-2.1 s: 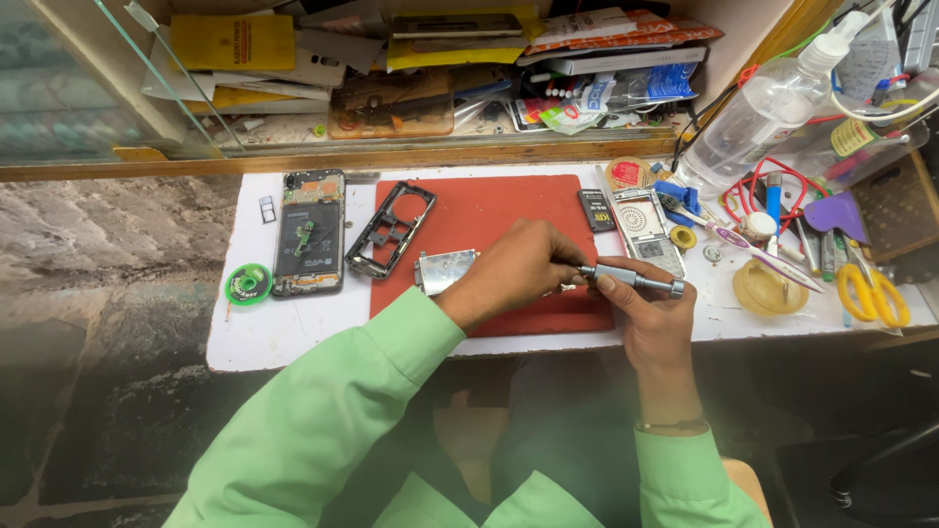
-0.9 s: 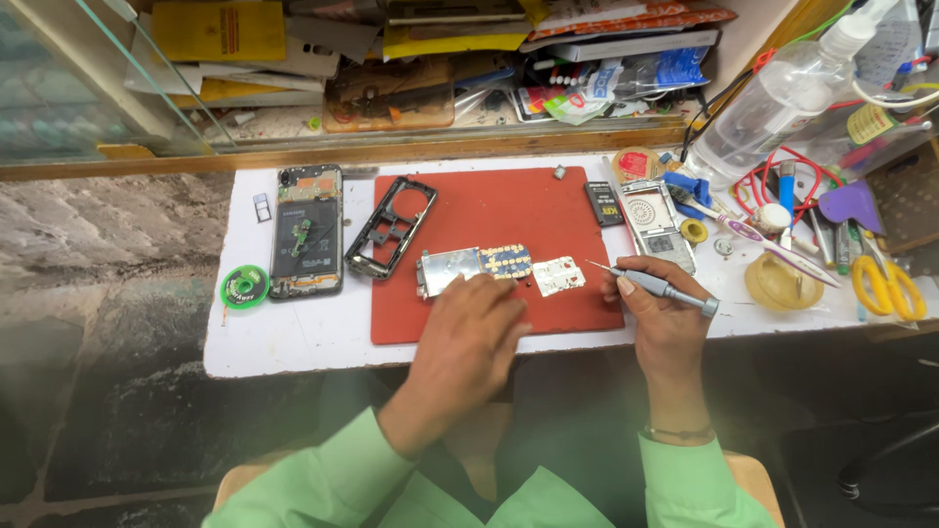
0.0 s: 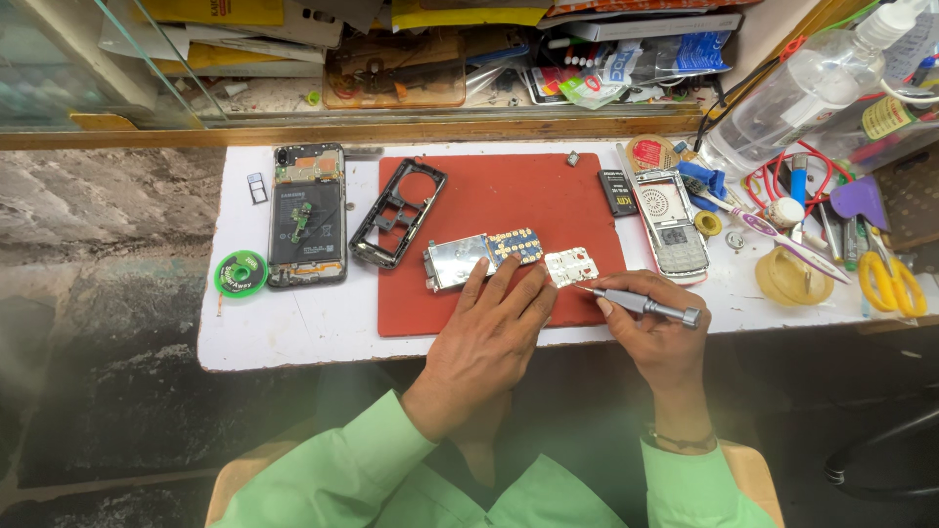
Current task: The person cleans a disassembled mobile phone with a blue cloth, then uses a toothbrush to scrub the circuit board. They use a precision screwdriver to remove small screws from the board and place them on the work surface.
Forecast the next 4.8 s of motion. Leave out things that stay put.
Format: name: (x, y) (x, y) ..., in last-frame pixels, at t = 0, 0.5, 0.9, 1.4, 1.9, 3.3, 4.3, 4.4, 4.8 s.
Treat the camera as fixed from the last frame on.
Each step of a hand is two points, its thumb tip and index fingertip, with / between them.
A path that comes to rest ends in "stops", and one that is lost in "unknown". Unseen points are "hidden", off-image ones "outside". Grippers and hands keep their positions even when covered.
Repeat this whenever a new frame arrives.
silver precision screwdriver: (640, 304) (627, 308) (627, 307) (635, 305) (630, 305) (646, 303) (636, 280) (640, 281) (660, 302)
left hand: (531, 327)/(548, 283) (532, 327)/(545, 279) (533, 327)/(545, 280) (531, 328)/(544, 278) (531, 329)/(545, 279) (532, 332)/(554, 289) (555, 341)/(554, 289) stops
right hand: (604, 303)/(606, 281) (592, 309)/(589, 282) (593, 308)/(589, 282) (596, 303)/(592, 280) (593, 305)/(589, 282) (607, 296)/(610, 279) (599, 274)/(604, 253) (602, 275)/(606, 256) (618, 289)/(619, 277)

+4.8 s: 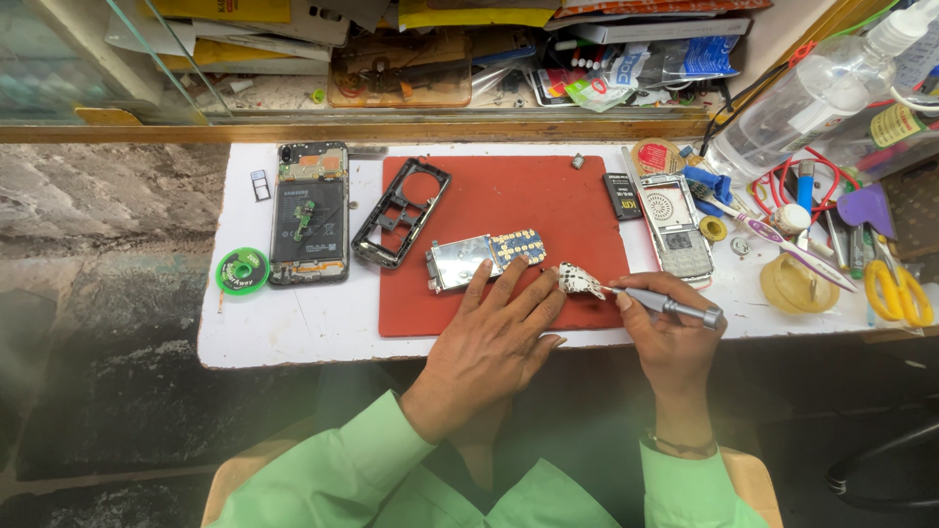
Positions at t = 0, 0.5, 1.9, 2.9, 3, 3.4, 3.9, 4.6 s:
silver precision screwdriver: (665, 304) (660, 312) (651, 301) (632, 296) stops
right hand: (623, 290)/(624, 278) (617, 304)/(620, 287) (608, 297)/(610, 281) (592, 294)/(594, 276) stops

